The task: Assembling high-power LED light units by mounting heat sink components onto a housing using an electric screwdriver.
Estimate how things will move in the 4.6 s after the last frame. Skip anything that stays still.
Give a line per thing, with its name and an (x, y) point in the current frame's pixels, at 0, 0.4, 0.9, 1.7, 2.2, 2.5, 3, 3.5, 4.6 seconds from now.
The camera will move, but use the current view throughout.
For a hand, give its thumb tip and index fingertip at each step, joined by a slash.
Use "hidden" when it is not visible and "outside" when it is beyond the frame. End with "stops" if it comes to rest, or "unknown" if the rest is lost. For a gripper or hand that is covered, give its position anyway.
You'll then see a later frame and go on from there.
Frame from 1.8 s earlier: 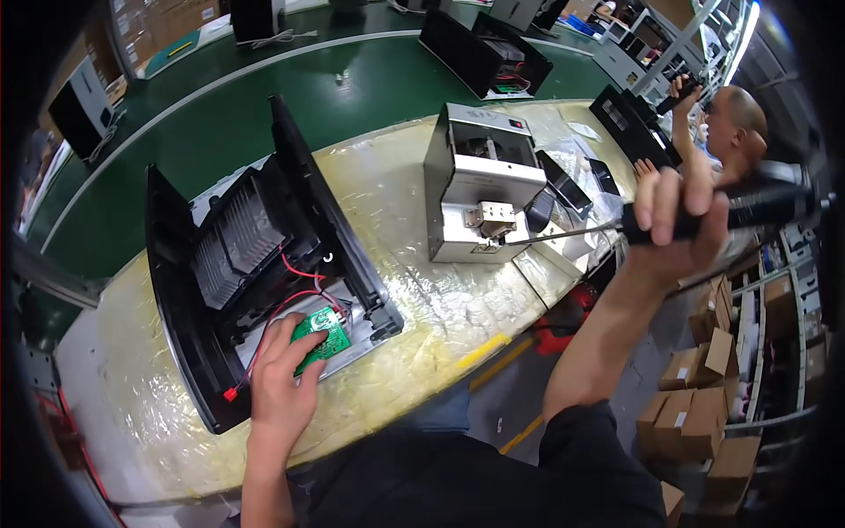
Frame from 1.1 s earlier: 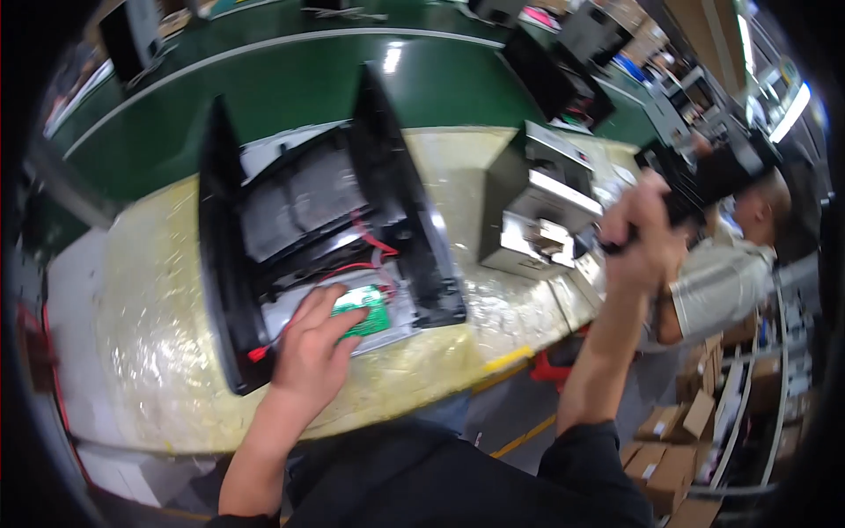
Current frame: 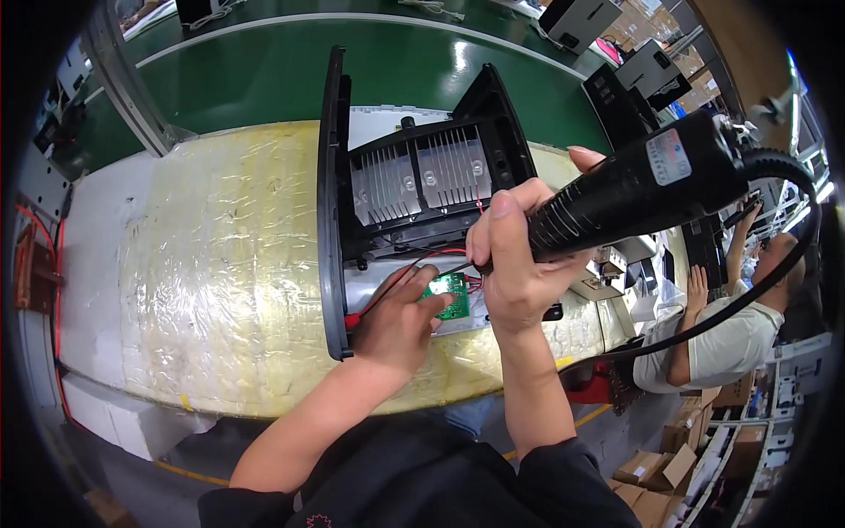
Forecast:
black electric screwdriver: (614, 201) (771, 367) (714, 246) (636, 232) (607, 180) (627, 208) (724, 262) (739, 303) (629, 304)
green circuit board: (448, 296) (406, 297) (371, 294) (439, 294) (445, 312) (427, 309) (427, 309) (427, 309) (428, 299)
left hand: (429, 324)/(449, 297) (391, 332)/(412, 308) (347, 357)/(345, 309) (420, 349)/(416, 307) (428, 367)/(425, 321) (397, 360)/(393, 312) (360, 370)/(361, 322) (345, 362)/(345, 317) (413, 360)/(419, 321)
right hand: (500, 194)/(572, 142) (763, 324)/(730, 340) (672, 227)/(718, 198) (514, 198)/(516, 168) (464, 188)/(544, 112) (468, 211)/(515, 161) (686, 234)/(714, 207) (686, 271)/(685, 263) (464, 299)/(484, 317)

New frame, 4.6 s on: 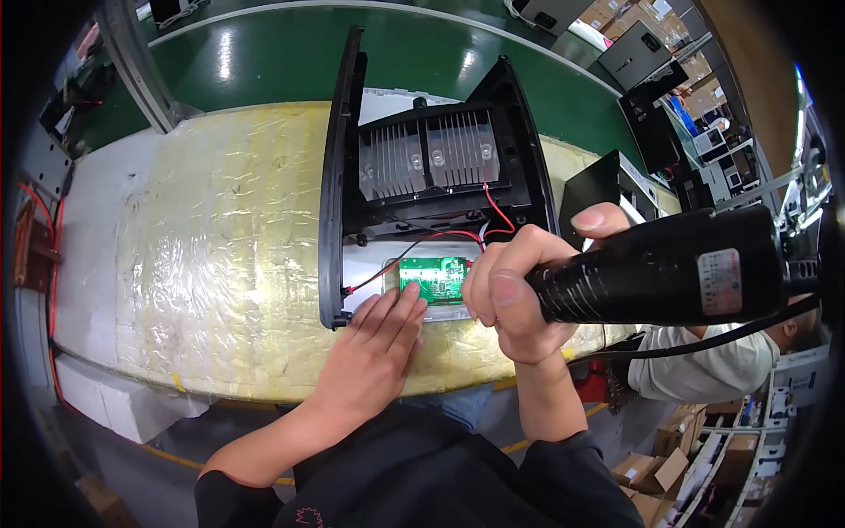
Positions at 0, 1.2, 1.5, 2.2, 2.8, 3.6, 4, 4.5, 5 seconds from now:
black electric screwdriver: (640, 275) (681, 238) stops
black and white housing: (433, 205) (343, 202) (402, 205) (439, 210) (442, 223) (499, 71) stops
finned heat sink module: (426, 156) (347, 149) (402, 153) (447, 204) (442, 213) (500, 46) (500, 46) (500, 46) hidden
green circuit board: (433, 279) (391, 285) (414, 285) (449, 297) (435, 309) (495, 102) (495, 102) (495, 102) hidden
left hand: (413, 345)/(421, 304) (297, 198)/(339, 85) (374, 212)/(415, 92) (415, 260)/(470, 153) (401, 269)/(459, 173) (338, 159)/(329, 138) (307, 133)/(339, 132) (302, 128)/(393, 116) (413, 51)/(444, 76)
right hand: (472, 276)/(491, 295) (477, 248)/(545, 205) (462, 231)/(473, 177) (517, 226)/(521, 178) (510, 235)/(505, 194) (431, 207)/(426, 174) (388, 256)/(373, 243) (394, 273)/(379, 260) (494, 488)/(448, 473)

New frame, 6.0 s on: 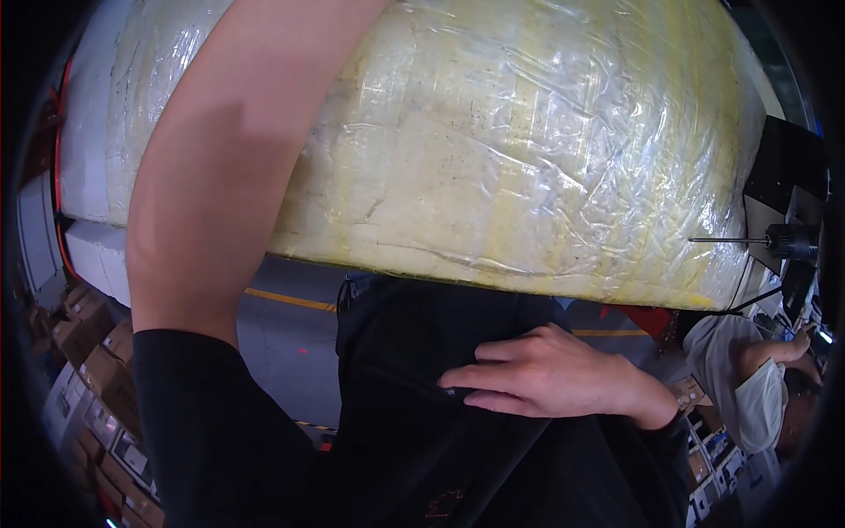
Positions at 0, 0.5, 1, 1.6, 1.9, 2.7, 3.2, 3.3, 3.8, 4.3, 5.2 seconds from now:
right hand: (475, 404)/(447, 380) (477, 407)/(461, 395) (477, 416)/(464, 395) (440, 349)/(429, 332) (462, 411)/(445, 379) (462, 383)/(452, 375) (459, 381)/(448, 372) (458, 382)/(451, 372) (462, 367)/(456, 367) (482, 414)/(463, 414) (473, 413)/(479, 414)

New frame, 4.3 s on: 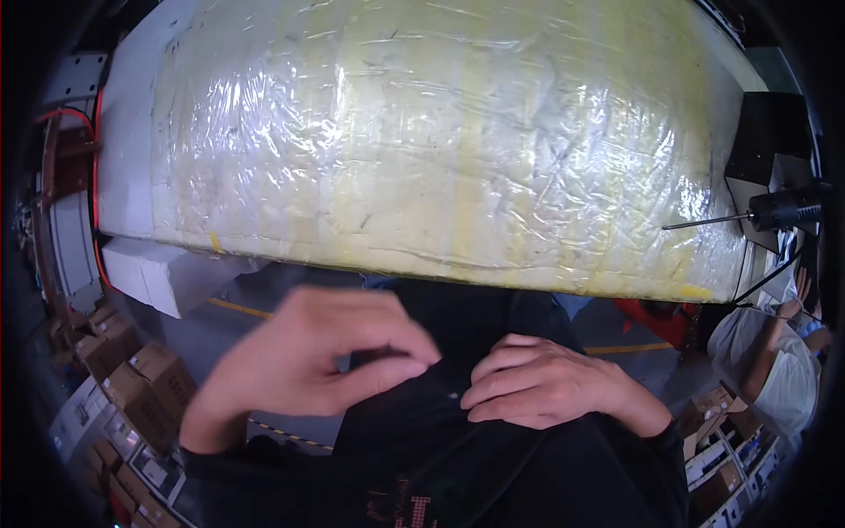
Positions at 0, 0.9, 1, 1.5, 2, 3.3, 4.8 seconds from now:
left hand: (411, 375)/(425, 362) (405, 410)/(429, 410) (401, 406)/(429, 407) (402, 411)/(441, 413) (410, 409)/(437, 416) (399, 411)/(441, 415) (422, 265)/(420, 258)
right hand: (496, 416)/(477, 415) (487, 415)/(492, 415) (488, 417)/(491, 416) (496, 424)/(501, 422) (501, 430)/(510, 428) (503, 419)/(514, 420) (466, 317)/(447, 314)

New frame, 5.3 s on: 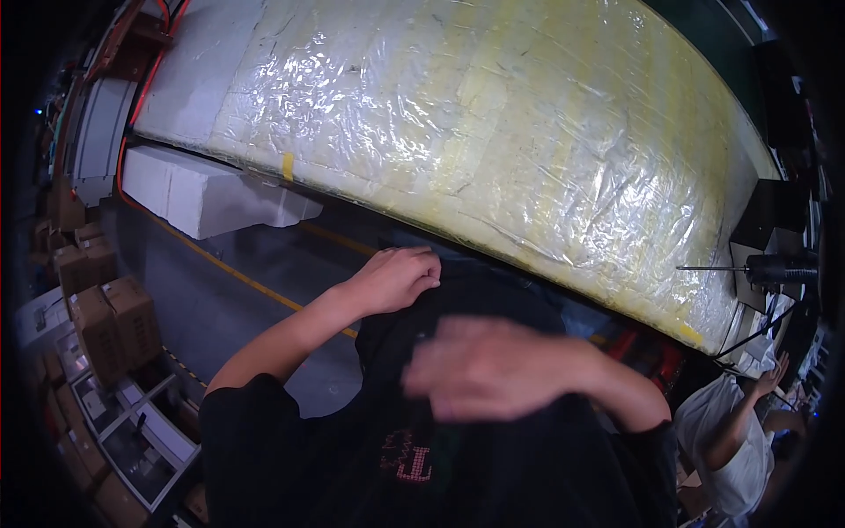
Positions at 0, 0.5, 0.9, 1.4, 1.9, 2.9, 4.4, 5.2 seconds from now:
black and white housing: hidden hidden hidden hidden hidden outside outside (525, 8)
finned heat sink module: hidden hidden hidden hidden hidden outside (705, 161) hidden
green circuit board: hidden hidden hidden hidden hidden hidden (539, 230) (643, 246)
left hand: (432, 281)/(428, 276) (429, 283)/(424, 278) (430, 283)/(424, 279) (426, 286)/(426, 281) (406, 280)/(403, 275) outside outside (442, 60)/(457, 39)
right hand: (442, 408)/(424, 386) (431, 447)/(391, 426) (448, 479)/(396, 456) (438, 378)/(424, 349) (471, 307)/(472, 291) (523, 308)/(530, 330) (650, 212)/(740, 202) unknown

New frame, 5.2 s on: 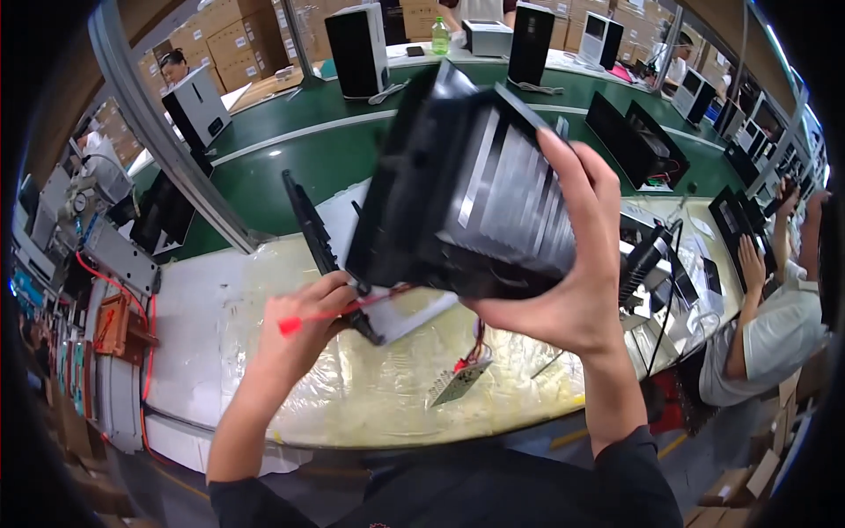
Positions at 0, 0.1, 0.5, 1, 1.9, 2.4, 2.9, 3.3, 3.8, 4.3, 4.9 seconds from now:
black electric screwdriver: (643, 260) (643, 260) (643, 260) (643, 260) (665, 294) (748, 271) (735, 232) (721, 353) (576, 238) (585, 233) (577, 213)
black and white housing: (363, 264) (419, 285) stops
finned heat sink module: (475, 191) (497, 170) (441, 203) (383, 240) (416, 251) stops
green circuit board: (458, 383) (462, 378) (414, 362) (426, 332) (445, 338) (424, 346) (436, 344) (461, 337) (481, 339) (483, 347) (490, 341)
left hand: (342, 314)/(342, 297) (318, 326)/(320, 301) (420, 378)/(398, 368) (411, 358)/(417, 330) (434, 363)/(440, 340) (410, 372)/(418, 347) (424, 372)/(433, 347) (451, 365)/(458, 340) (470, 367)/(479, 339) (471, 374)/(481, 346) (477, 369)/(487, 342)
right hand: (495, 285)/(544, 137) (502, 263)/(561, 107) (470, 257)/(506, 80) (409, 268)/(367, 207) (679, 283)/(699, 257) (742, 243)/(765, 208) (702, 219)/(727, 181) (758, 315)/(723, 366) (484, 246)/(558, 158) (492, 248)/(521, 191) (501, 232)/(554, 159)

